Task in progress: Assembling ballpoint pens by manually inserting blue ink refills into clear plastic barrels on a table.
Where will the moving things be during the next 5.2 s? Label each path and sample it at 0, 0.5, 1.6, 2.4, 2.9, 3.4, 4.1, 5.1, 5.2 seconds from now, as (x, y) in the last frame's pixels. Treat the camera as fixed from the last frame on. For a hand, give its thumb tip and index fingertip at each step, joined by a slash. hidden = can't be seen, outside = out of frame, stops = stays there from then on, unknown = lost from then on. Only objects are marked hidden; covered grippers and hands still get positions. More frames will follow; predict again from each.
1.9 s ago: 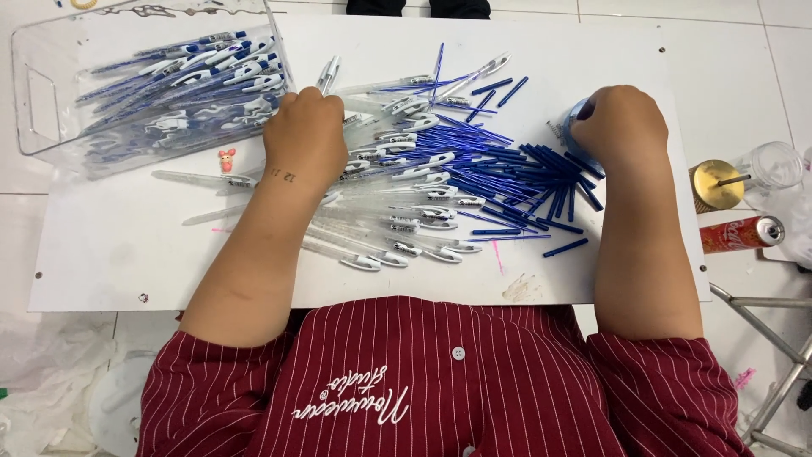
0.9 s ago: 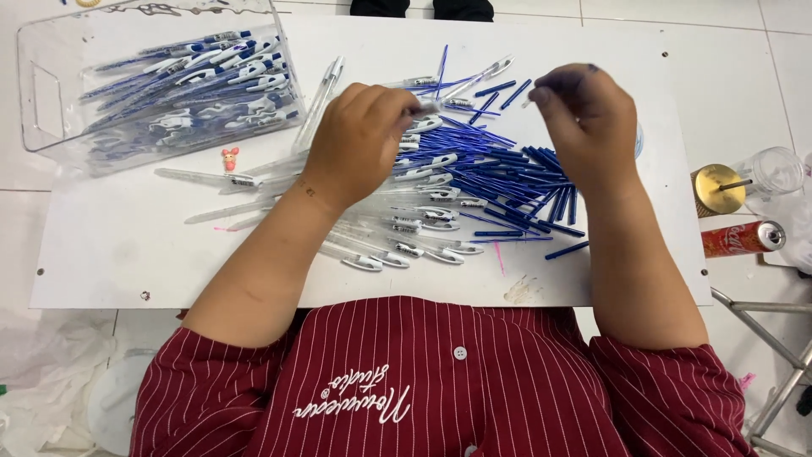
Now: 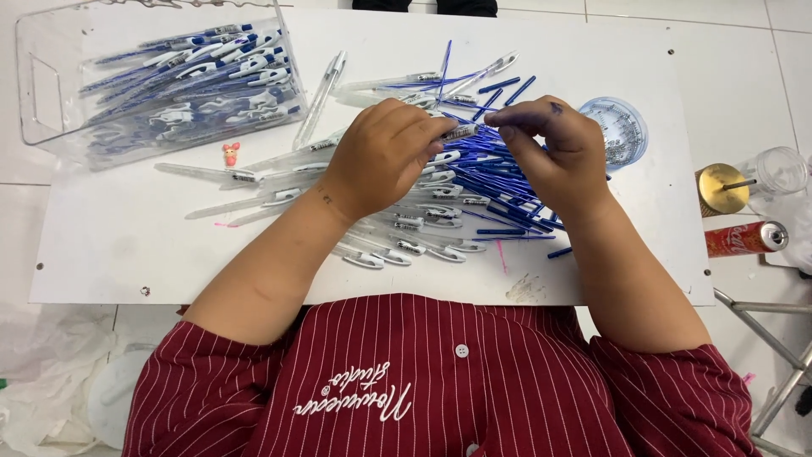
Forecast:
clear pen barrel with white clip: (454, 132) (454, 131) (454, 132) (436, 116) (426, 99) (436, 118) (435, 114) (446, 122) (446, 122)
thin blue ink refill: hidden hidden hidden (473, 107) (511, 88) (478, 110) hidden hidden hidden
dark blue plastic pen plunger: (520, 90) (520, 90) (520, 90) (520, 90) (520, 90) (522, 99) (524, 108) (477, 119) (477, 120)
left hand: (442, 140)/(453, 122) (438, 136)/(453, 120) (441, 141)/(451, 124) (426, 125)/(432, 109) (413, 110)/(422, 88) (421, 124)/(435, 106) (418, 122)/(429, 104) (429, 130)/(442, 114) (429, 130)/(442, 115)
right hand: (504, 122)/(496, 113) (505, 122)/(496, 112) (494, 130)/(485, 118) (501, 128)/(491, 115) (565, 80)/(559, 74) (510, 106)/(504, 99) (534, 109)/(520, 97) (488, 127)/(486, 119) (486, 128)/(485, 121)

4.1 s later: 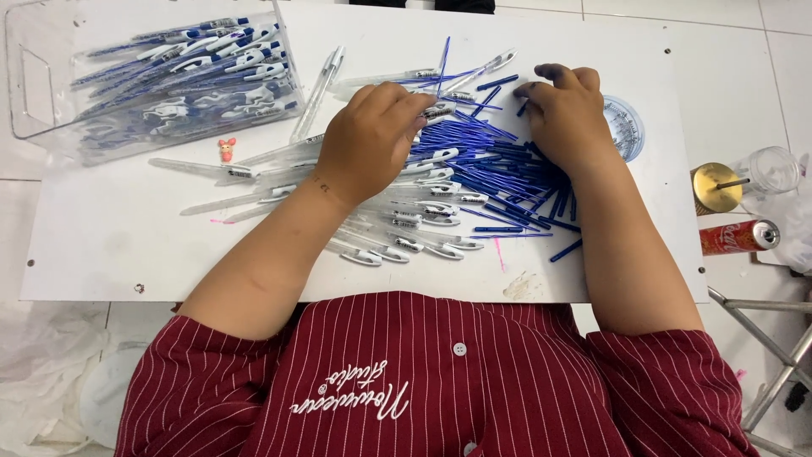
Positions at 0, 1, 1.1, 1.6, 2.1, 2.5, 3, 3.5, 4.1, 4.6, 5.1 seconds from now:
clear pen barrel with white clip: (435, 110) (447, 118) (447, 118) (453, 132) (446, 119) (455, 139) (457, 135) (406, 78) (233, 49) stops
dark blue plastic pen plunger: (523, 107) (477, 117) (477, 118) (471, 132) (483, 118) (476, 142) (482, 135) hidden hidden hidden hidden
left hand: (418, 118)/(430, 101) (429, 127)/(442, 111) (430, 127)/(443, 112) (438, 137)/(448, 121) (432, 125)/(438, 109) (445, 143)/(448, 131) (448, 140)/(448, 129) (395, 82)/(397, 70) (322, 52)/(327, 21) (391, 141)/(386, 123) (389, 140)/(396, 128)
right hand: (532, 108)/(519, 96) (488, 125)/(486, 116) (486, 126)/(485, 118) (480, 135)/(475, 124) (490, 118)/(489, 107) (479, 139)/(474, 143) (489, 128)/(484, 133) (496, 116)/(494, 102) (551, 77)/(556, 70) (604, 119)/(609, 114) (597, 126)/(599, 115)

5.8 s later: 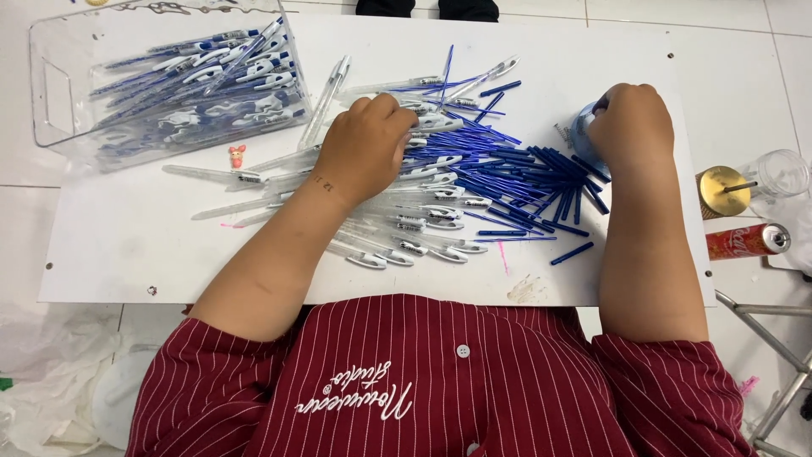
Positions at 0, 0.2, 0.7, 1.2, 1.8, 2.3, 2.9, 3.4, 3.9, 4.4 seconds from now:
clear pen barrel with white clip: (428, 122) (429, 122) (425, 121) (426, 120) (435, 117) (442, 124) (452, 132) (445, 125) (446, 124) (439, 113)
left hand: (400, 134)/(410, 121) (401, 134)/(411, 121) (401, 135)/(411, 123) (402, 136)/(412, 124) (391, 135)/(418, 118) (400, 133)/(423, 121) (407, 134)/(431, 128) (405, 134)/(428, 122) (406, 133)/(427, 121) (397, 127)/(418, 112)
right hand: (609, 117)/(607, 111) (610, 112)/(610, 110) (600, 109)/(608, 109) (606, 127)/(603, 112) (547, 98)/(534, 93) (506, 116)/(491, 111) (491, 126)/(483, 116) (517, 128)/(510, 113) (521, 131)/(511, 119) (518, 122)/(512, 113)

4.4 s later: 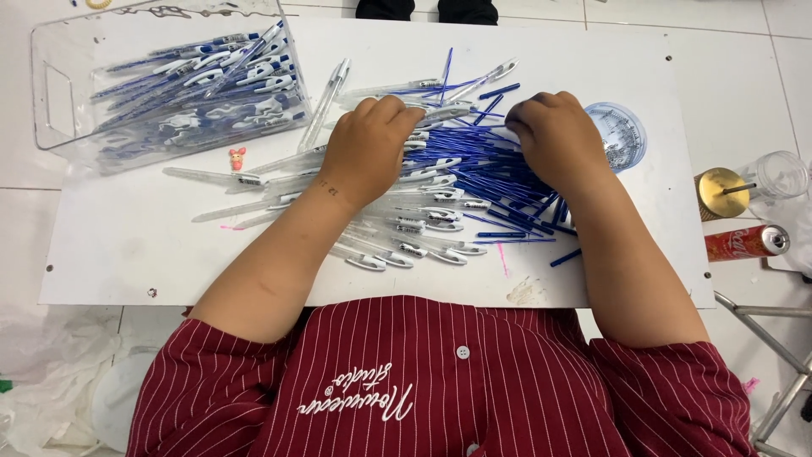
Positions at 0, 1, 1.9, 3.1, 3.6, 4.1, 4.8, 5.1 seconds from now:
clear pen barrel with white clip: (439, 114) (432, 106) (439, 113) (440, 110) (453, 124) stops
thin blue ink refill: (488, 114) (505, 92) (491, 101) hidden hidden hidden hidden hidden
dark blue plastic pen plunger: (500, 91) (500, 91) (500, 91) (487, 106) (491, 122) stops
left hand: (397, 129)/(419, 114) (386, 131)/(413, 105) (397, 132)/(420, 110) (392, 129)/(419, 109) (403, 129)/(432, 117) (409, 131)/(432, 125) stops
right hand: (518, 124)/(512, 115) (552, 82)/(542, 85) (515, 108)/(505, 71) (507, 107)/(497, 103) (504, 123)/(494, 116) (502, 113)/(489, 113) (503, 114)/(491, 109) (500, 117)/(488, 117)

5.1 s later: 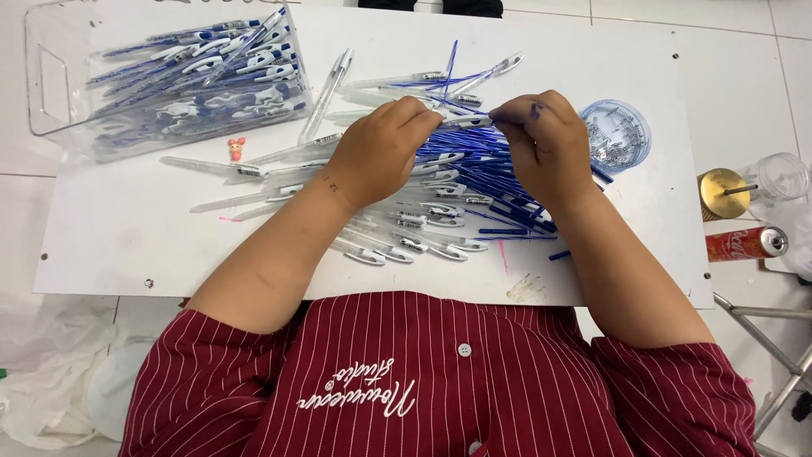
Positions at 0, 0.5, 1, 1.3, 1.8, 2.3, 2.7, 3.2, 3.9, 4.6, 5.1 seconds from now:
clear pen barrel with white clip: (458, 121) (459, 128) (457, 116) (464, 127) (467, 133) (291, 12) hidden hidden hidden hidden hidden
clear pen barrel with white clip: hidden hidden hidden hidden hidden hidden hidden hidden (413, 104) (408, 110) (445, 122)
left hand: (413, 130)/(438, 121) (415, 131)/(440, 126) (408, 121)/(435, 117) (414, 130)/(445, 127) (419, 130)/(445, 130) (278, 29)/(286, 8) (291, 48)/(279, 3) (399, 122)/(398, 115) (379, 127)/(397, 114) (390, 122)/(391, 120) (422, 119)/(430, 110)
right hand: (505, 112)/(493, 112) (497, 124)/(485, 119) (510, 111)/(503, 106) (508, 112)/(499, 138) (508, 113)/(506, 161) (568, 75)/(555, 68) (569, 71)/(583, 53) (606, 70)/(612, 78) (611, 127)/(607, 116) (584, 98)/(587, 89) (498, 114)/(492, 108)

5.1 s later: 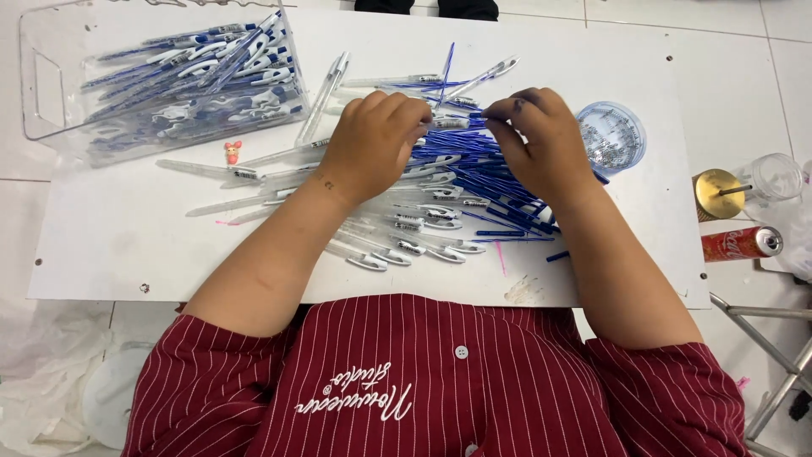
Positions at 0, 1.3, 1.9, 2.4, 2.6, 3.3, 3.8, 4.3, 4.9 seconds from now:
clear pen barrel with white clip: (443, 123) (435, 98) (434, 98) (429, 99) (427, 98) (438, 108) (416, 80) (427, 91) (451, 114)
thin blue ink refill: hidden hidden (479, 113) (489, 104) (491, 98) (483, 104) hidden hidden hidden
dark blue plastic pen plunger: hidden hidden hidden hidden hidden hidden (514, 154) (496, 129) (489, 118)
left hand: (419, 120)/(428, 111) (410, 110)/(423, 91) (408, 110)/(423, 90) (405, 112)/(421, 92) (403, 111)/(419, 91) (417, 119)/(430, 92) (403, 96)/(408, 74) (412, 106)/(421, 82) (422, 123)/(439, 105)
right hand: (495, 115)/(489, 110) (494, 134)/(489, 126) (504, 131)/(501, 122) (530, 103)/(524, 100) (538, 96)/(530, 93) (496, 119)/(509, 63) (518, 164)/(511, 152) (502, 136)/(499, 125) (505, 122)/(502, 113)

